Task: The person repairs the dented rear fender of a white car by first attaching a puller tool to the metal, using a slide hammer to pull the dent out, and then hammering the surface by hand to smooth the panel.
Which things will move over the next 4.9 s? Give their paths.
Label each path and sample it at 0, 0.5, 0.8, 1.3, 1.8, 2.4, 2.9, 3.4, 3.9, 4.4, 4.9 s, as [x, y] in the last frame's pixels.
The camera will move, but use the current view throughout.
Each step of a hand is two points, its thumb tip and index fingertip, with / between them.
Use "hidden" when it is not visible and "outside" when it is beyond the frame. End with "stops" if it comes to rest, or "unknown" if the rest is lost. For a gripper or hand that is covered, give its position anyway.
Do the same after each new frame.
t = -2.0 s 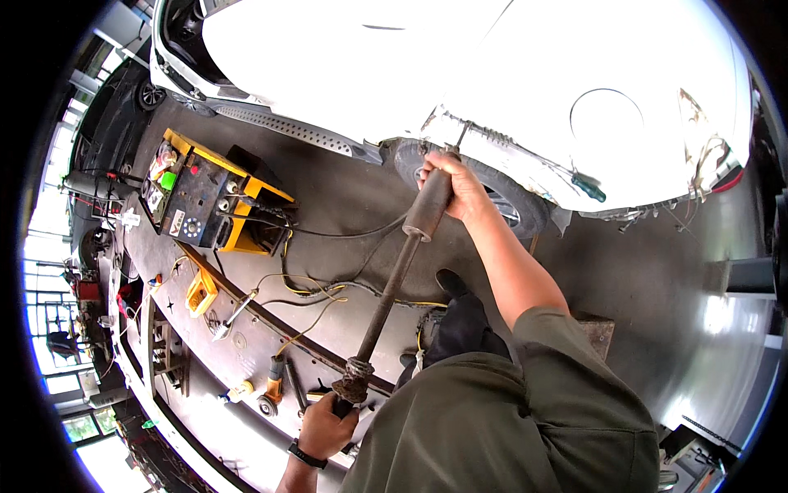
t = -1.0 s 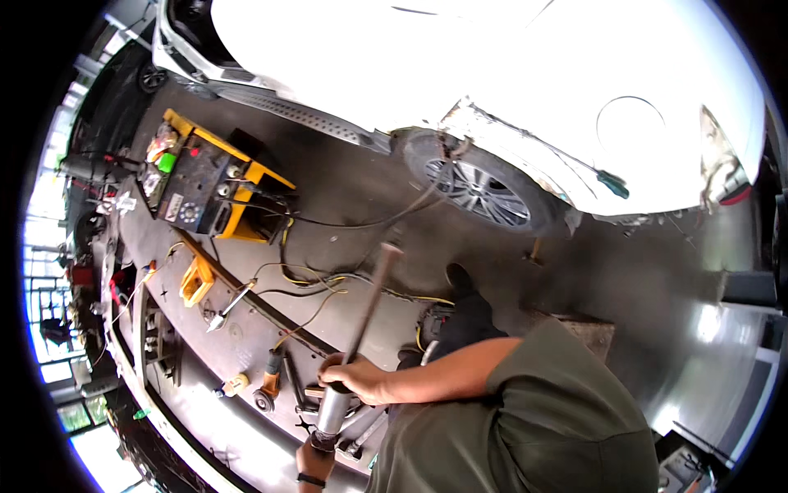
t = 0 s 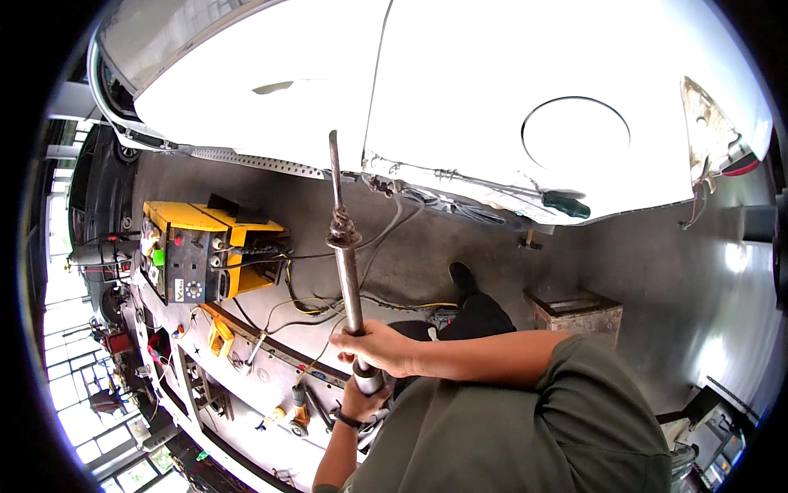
steel slide hammer: [351, 296] [363, 332] [355, 321] [382, 306] [400, 301] [409, 295] [403, 291] [408, 288] [409, 291] [389, 313] [402, 301]
long green-handled screwdriver: [492, 185] [492, 185] [491, 185] [489, 191] [497, 192] [500, 191] [497, 186] [498, 187] [498, 187] [496, 205] [496, 205]
left hand: [391, 387]/[380, 373] [348, 404]/[340, 396] [330, 395]/[322, 381] [360, 407]/[353, 388] [391, 410]/[379, 395] [402, 405]/[392, 394] [389, 400]/[379, 391] [397, 397]/[389, 388] [396, 403]/[382, 394] [376, 409]/[358, 396] [379, 410]/[365, 396]
right hand: [328, 337]/[338, 351] [580, 207]/[567, 215] [590, 206]/[582, 210] [567, 216]/[562, 222] [571, 211]/[565, 220] [573, 210]/[565, 217] [574, 206]/[566, 211] [575, 208]/[569, 210] [583, 209]/[572, 213] [353, 347]/[354, 346] [370, 328]/[373, 340]

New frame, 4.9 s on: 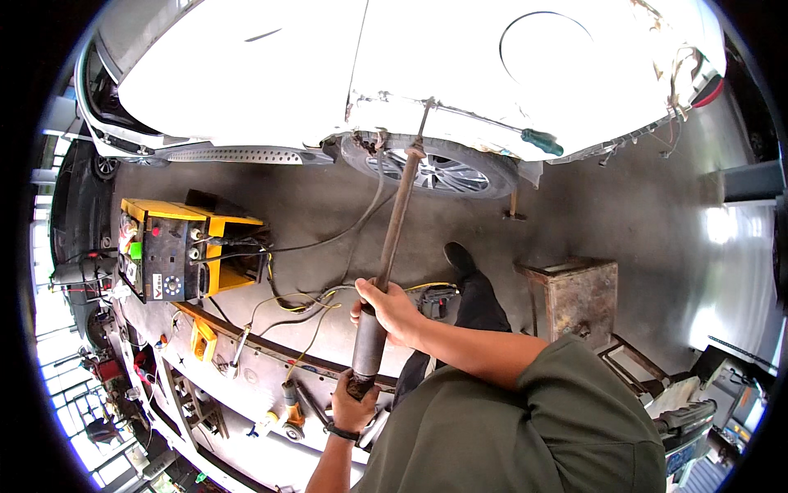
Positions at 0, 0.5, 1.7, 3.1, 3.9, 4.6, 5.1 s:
steel slide hammer: [389, 253] [397, 245] [403, 252] [382, 260] [371, 278] [381, 277] [345, 319]
left hand: [377, 387]/[359, 374] [385, 394]/[373, 385] [396, 400]/[372, 380] [361, 428]/[320, 391] [359, 443]/[312, 400] [356, 443]/[312, 400] [366, 471]/[323, 444]
right hand: [358, 280]/[361, 297] [364, 284]/[366, 303] [371, 286]/[376, 302] [344, 299]/[345, 293] [360, 230]/[355, 238] [385, 177]/[380, 191] [302, 411]/[304, 409]

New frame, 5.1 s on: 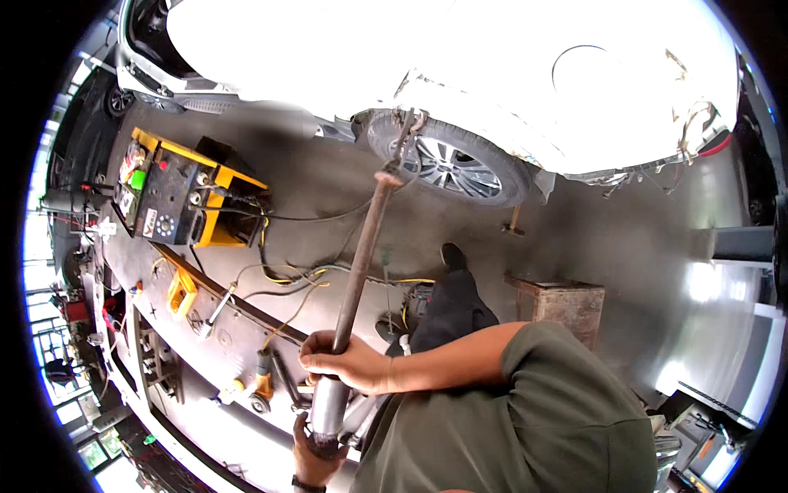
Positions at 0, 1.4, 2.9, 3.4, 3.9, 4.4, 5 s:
steel slide hammer: [357, 281] [560, 218] [396, 292] [404, 258] [418, 255] [409, 252] [409, 252]
left hand: [344, 450]/[302, 415] [354, 171]/[358, 168] outside outside outside unknown
right hand: [300, 365]/[302, 364] [533, 245]/[525, 259] [382, 281]/[374, 283] [387, 249]/[384, 256] [403, 252]/[398, 258] [382, 256]/[381, 257] [545, 104]/[570, 139]

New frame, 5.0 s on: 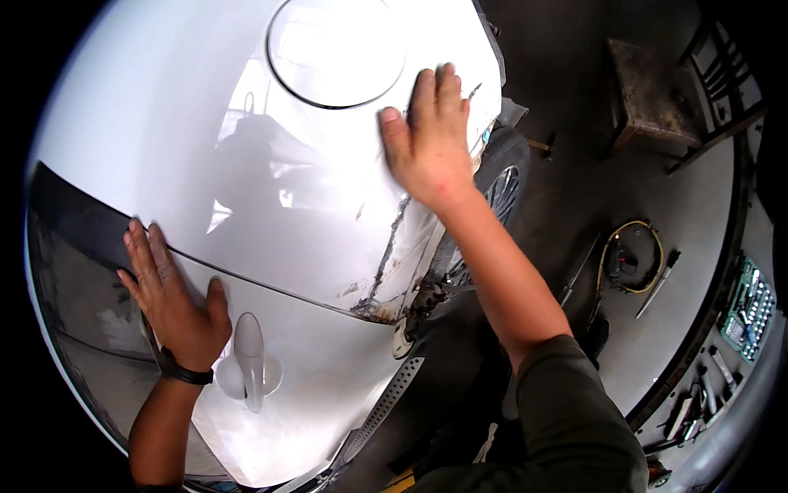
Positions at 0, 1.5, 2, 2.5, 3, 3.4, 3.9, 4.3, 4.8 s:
left hand: [197, 280]/[150, 224] [225, 267]/[160, 224] [303, 236]/[290, 157] [370, 194]/[368, 118] [416, 210]/[412, 147] [122, 155]/[199, 199] [312, 162]/[318, 213] [356, 185]/[351, 220] [367, 190]/[361, 225]
right hand: [388, 122]/[442, 79] [280, 215]/[292, 129] [489, 278]/[498, 239] [553, 348]/[558, 337] [581, 362]/[587, 352] [606, 370]/[614, 363] [570, 351]/[573, 343] [596, 371]/[599, 367] [586, 371]/[589, 364]

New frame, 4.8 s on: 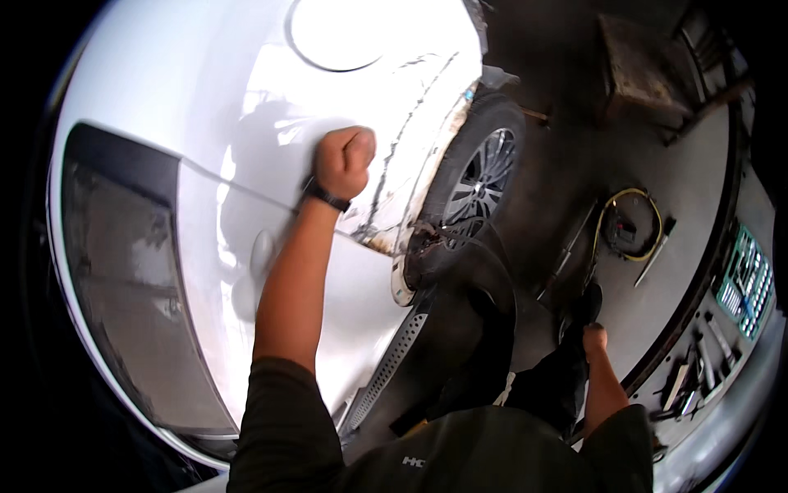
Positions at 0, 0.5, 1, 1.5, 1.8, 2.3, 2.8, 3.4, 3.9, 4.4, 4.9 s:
left hand: [361, 130]/[357, 159] [203, 101]/[196, 87] [215, 141]/[209, 87] [216, 149]/[205, 96] [218, 141]/[210, 87] [218, 138]/[203, 91] [214, 147]/[202, 94] [210, 146]/[202, 86] [262, 126]/[266, 62] [404, 166]/[402, 108] [388, 136]/[377, 78]
right hand: [579, 331]/[583, 325] [533, 267]/[534, 276] [356, 283]/[379, 248] [349, 243]/[370, 213] [333, 194]/[362, 173] [348, 125]/[381, 124] [352, 86]/[385, 108] [404, 40]/[425, 22] [333, 182]/[351, 126] [499, 259]/[500, 253] [592, 293]/[592, 296]

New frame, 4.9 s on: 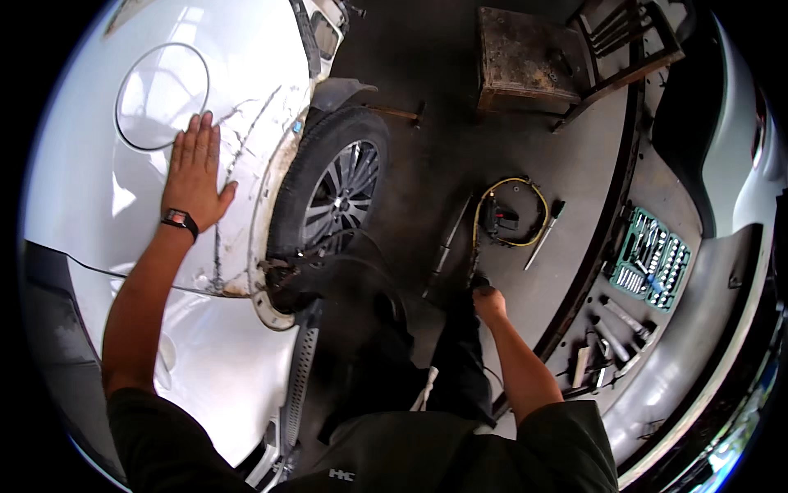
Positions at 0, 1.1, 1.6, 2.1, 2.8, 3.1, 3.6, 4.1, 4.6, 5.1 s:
wooden-handled body hammer: [399, 113] [399, 113] [399, 113] [394, 107] [400, 83] [403, 68] [412, 31] [278, 75] [286, 79] [267, 88]
left hand: [225, 183]/[210, 126] [229, 194]/[209, 143] [233, 169]/[186, 145] [219, 150]/[193, 124] [251, 131]/[206, 118] [286, 119]/[250, 93] [229, 152]/[186, 137] [198, 167]/[169, 141] stops
right hand: [473, 291]/[474, 293] [514, 175]/[512, 178] [463, 138]/[466, 139] [425, 126]/[412, 112] [442, 133]/[436, 125] [439, 119]/[433, 111] [412, 46]/[410, 27] [312, 94]/[297, 82] [300, 110]/[292, 94] [292, 115]/[289, 97]

